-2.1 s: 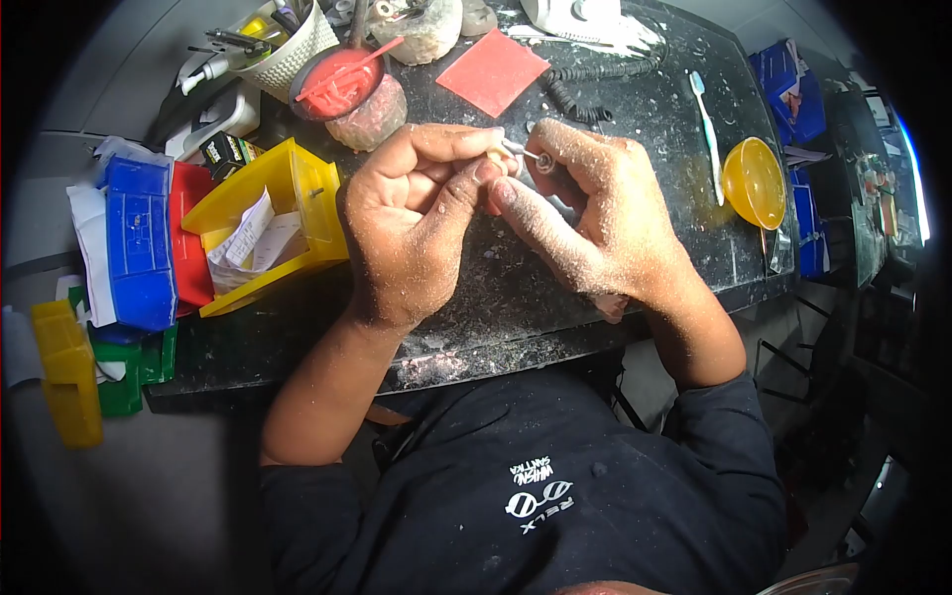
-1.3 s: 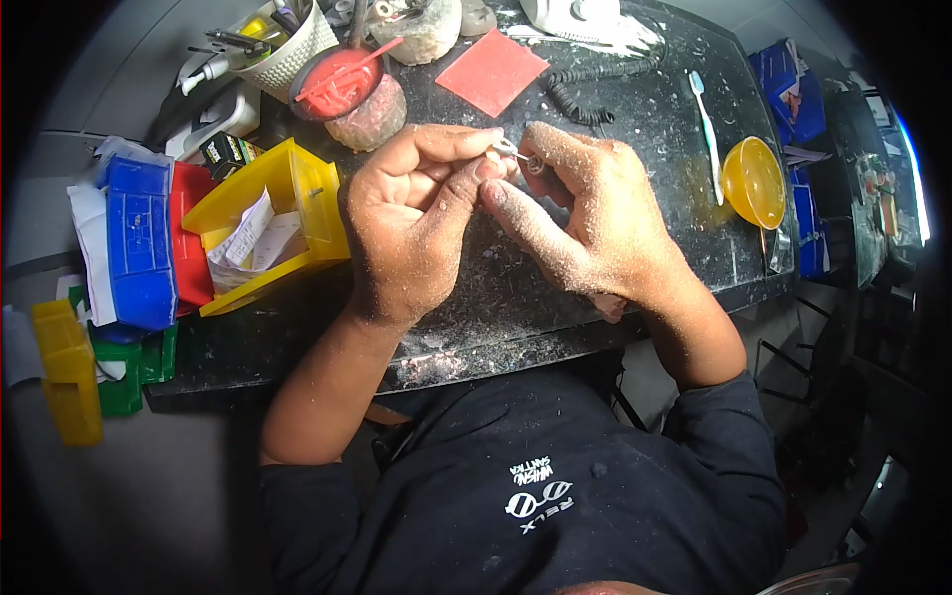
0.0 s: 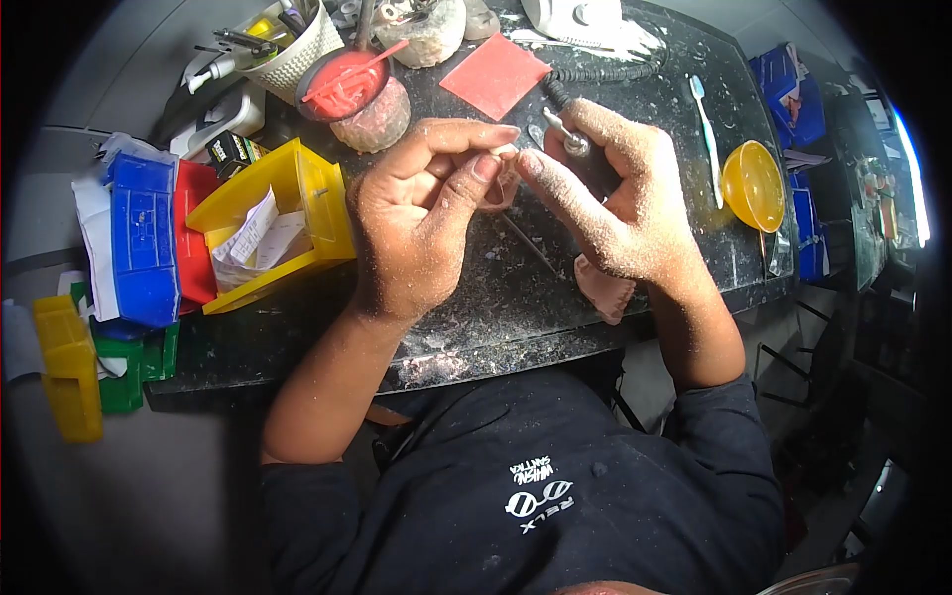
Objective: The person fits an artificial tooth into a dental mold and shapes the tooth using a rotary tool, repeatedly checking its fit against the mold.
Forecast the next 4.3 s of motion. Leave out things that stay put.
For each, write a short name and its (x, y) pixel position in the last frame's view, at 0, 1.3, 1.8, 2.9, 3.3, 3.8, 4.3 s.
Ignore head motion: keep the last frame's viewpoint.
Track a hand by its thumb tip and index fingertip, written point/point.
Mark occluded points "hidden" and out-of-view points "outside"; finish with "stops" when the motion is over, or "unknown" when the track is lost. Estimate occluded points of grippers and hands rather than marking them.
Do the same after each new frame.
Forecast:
rotary tool handpiece: (585, 159) (558, 171) (553, 178) stops
left hand: (487, 158)/(506, 133) (482, 154)/(484, 128) (490, 161)/(491, 138) stops
right hand: (531, 162)/(564, 163) (495, 191)/(551, 189) (501, 185)/(536, 200) (502, 186)/(538, 202) (502, 189)/(541, 208) stops

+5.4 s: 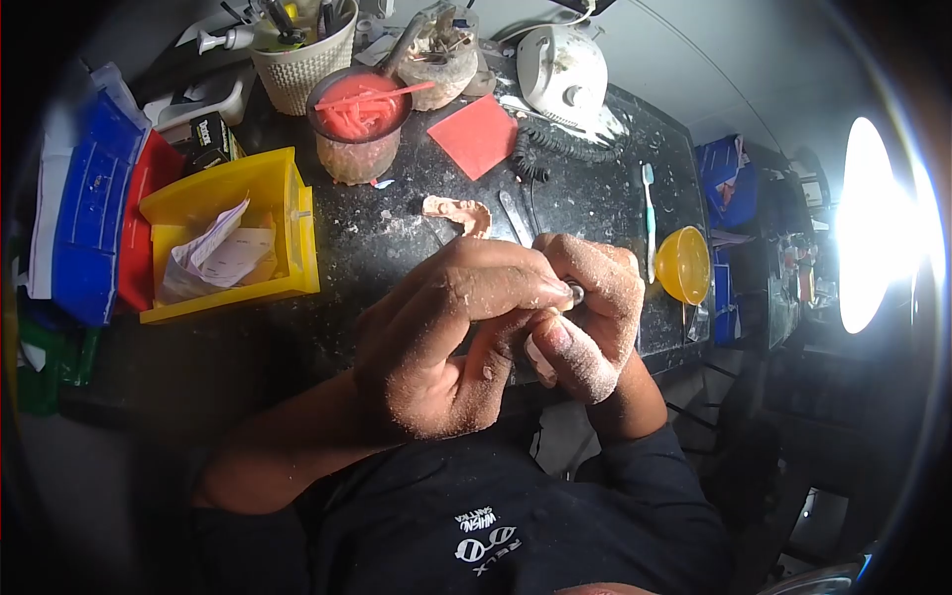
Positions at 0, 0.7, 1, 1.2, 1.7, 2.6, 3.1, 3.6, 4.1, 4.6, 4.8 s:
rotary tool handpiece: (574, 295) (573, 290) (573, 289) (570, 291) (566, 294) (574, 286) (571, 283) (568, 280) (564, 278) (556, 281) (555, 278)
small artificial tooth: hidden hidden (559, 295) (556, 290) (553, 284) (558, 295) (555, 290) (551, 285) (548, 276) (539, 266) (535, 262)
right hand: (515, 333)/(530, 296) (514, 322)/(531, 296) (516, 319)/(529, 296) (513, 320)/(528, 297) (509, 317)/(524, 296) (511, 321)/(531, 293) (511, 316)/(532, 291) (507, 312)/(534, 288) (506, 303)/(523, 284) (507, 297)/(513, 290) (505, 298)/(510, 285)

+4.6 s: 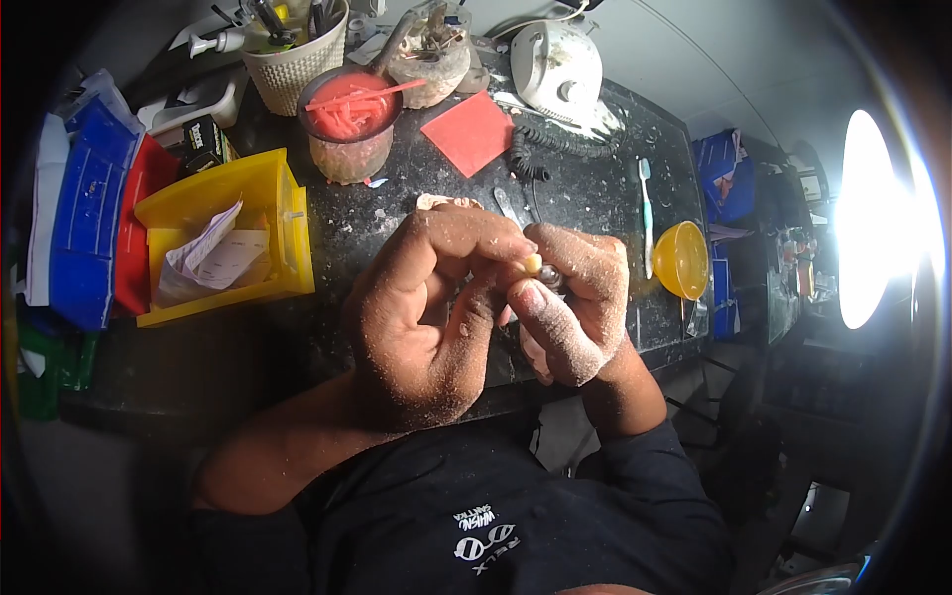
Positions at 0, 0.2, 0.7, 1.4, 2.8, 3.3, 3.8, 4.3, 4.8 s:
rotary tool handpiece: (550, 278) (549, 275) (588, 250) (589, 247) (543, 248) (541, 247) (549, 247) (539, 249) (532, 255)
small artificial tooth: (533, 263) (528, 259) (514, 227) (520, 234) (513, 227) (511, 223) stops
left hand: (496, 278)/(507, 247) (497, 277)/(505, 236) (489, 222)/(511, 218) (506, 230)/(517, 216) (498, 236)/(504, 213) (496, 233)/(501, 211) (496, 230)/(500, 218) (488, 228)/(496, 219) (488, 239)/(493, 214)
right hand: (501, 296)/(508, 287) (499, 296)/(505, 283) (537, 248)/(557, 260) (528, 241)/(565, 257) (496, 250)/(521, 261) (491, 248)/(513, 260) (496, 271)/(546, 263) (487, 272)/(532, 265) (491, 280)/(524, 275)

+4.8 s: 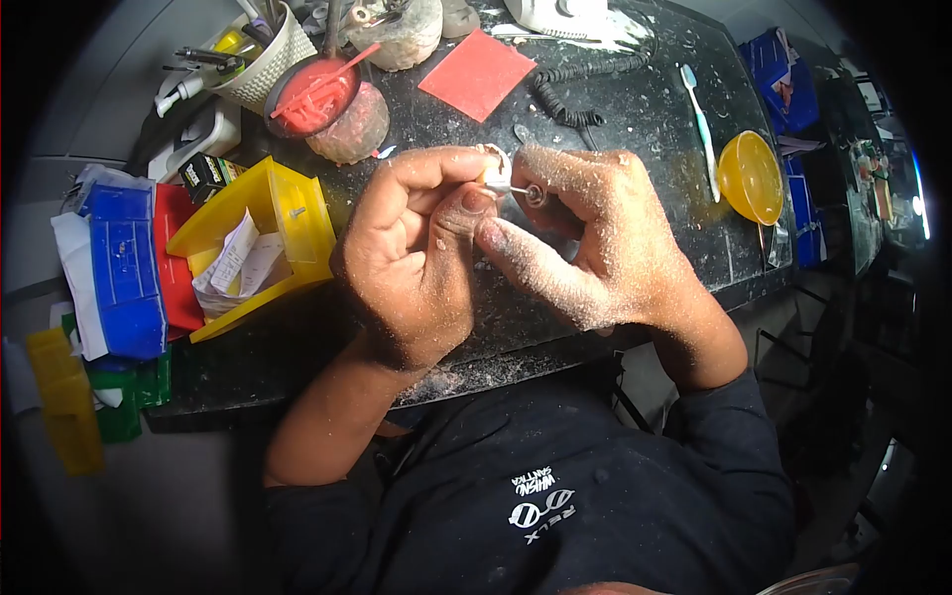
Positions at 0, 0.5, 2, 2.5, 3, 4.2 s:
rotary tool handpiece: (537, 198) (533, 188) (582, 155) (579, 160) (577, 162) (548, 174)
left hand: (475, 192)/(474, 163) (474, 186)/(476, 159) (469, 158)/(478, 134) (466, 160)/(498, 143) (476, 167)/(502, 139) (491, 175)/(507, 153)
right hand: (486, 237)/(538, 221) (487, 229)/(541, 217) (525, 168)/(544, 153) (513, 177)/(548, 166) (507, 182)/(561, 179) (493, 221)/(547, 188)

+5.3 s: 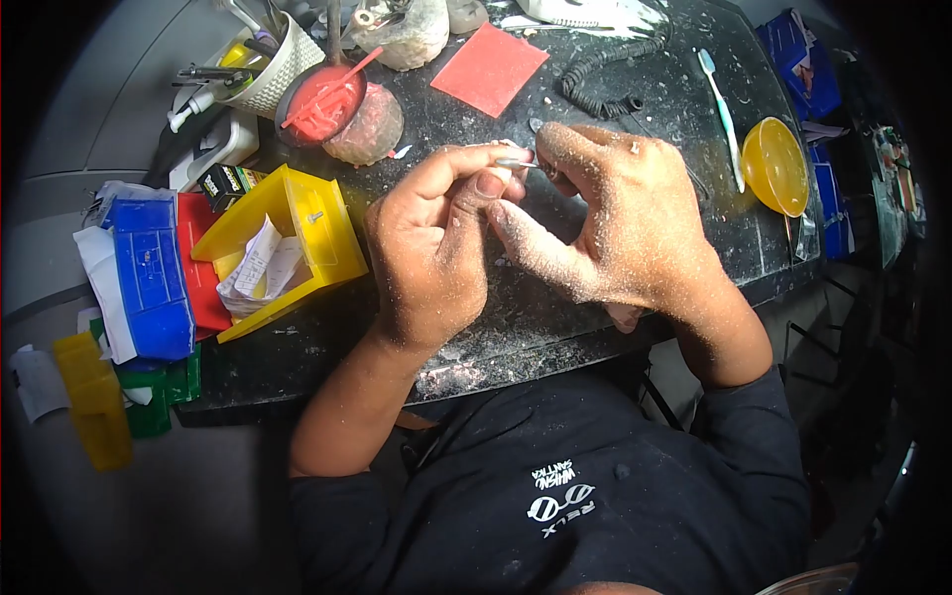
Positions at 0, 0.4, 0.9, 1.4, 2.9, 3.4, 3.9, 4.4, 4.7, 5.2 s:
rotary tool handpiece: (550, 170) (546, 172) (546, 173) (543, 172) (556, 174) (596, 184) (566, 121) (593, 113) (599, 113) (603, 119)
small artificial tooth: (501, 173) (501, 175) (499, 173) (499, 174) (499, 168) hidden hidden hidden (488, 153) (479, 156)
left hand: (493, 171)/(517, 155) (494, 172)/(515, 158) (496, 172)/(515, 157) (496, 172)/(513, 159) (498, 172)/(513, 154) (485, 163)/(507, 138) (494, 163)/(507, 141) (512, 174)/(516, 162) (491, 171)/(494, 141) (472, 177)/(482, 141)
right hand: (505, 220)/(558, 186) (503, 221)/(554, 190) (507, 215)/(555, 182) (509, 216)/(552, 181) (528, 226)/(566, 184) (558, 148)/(551, 123) (546, 134)/(540, 107) (557, 109)/(571, 99) stops

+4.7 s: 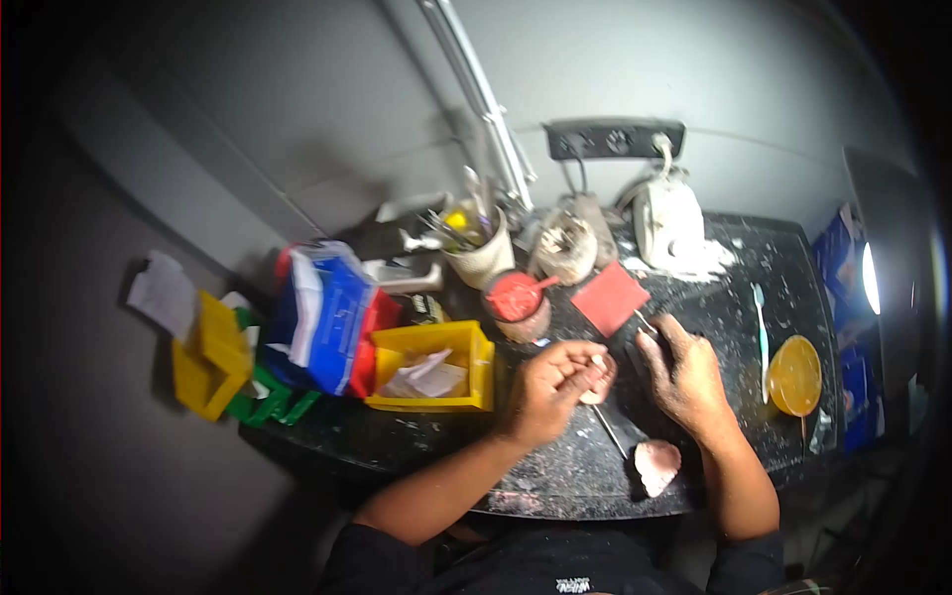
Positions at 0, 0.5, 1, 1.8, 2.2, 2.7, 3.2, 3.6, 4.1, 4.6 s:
small artificial tooth: (597, 360) (593, 361) (592, 362) (599, 365) (597, 369) (615, 361) (625, 351) hidden hidden hidden
left hand: (595, 371)/(602, 353) (586, 372)/(596, 352) (584, 374)/(593, 354) (589, 366)/(597, 354) (595, 369)/(589, 355) (585, 395)/(585, 345) (590, 398)/(583, 341) (596, 400)/(592, 340) (596, 405)/(609, 352) (601, 404)/(611, 350)
right hand: (644, 340)/(653, 332) (644, 341)/(653, 331) (643, 342)/(654, 334) (616, 386)/(609, 359) (605, 376)/(601, 359) (625, 358)/(618, 352) (632, 352)/(628, 348) (640, 355)/(640, 341) (613, 382)/(615, 365) (619, 375)/(626, 368)

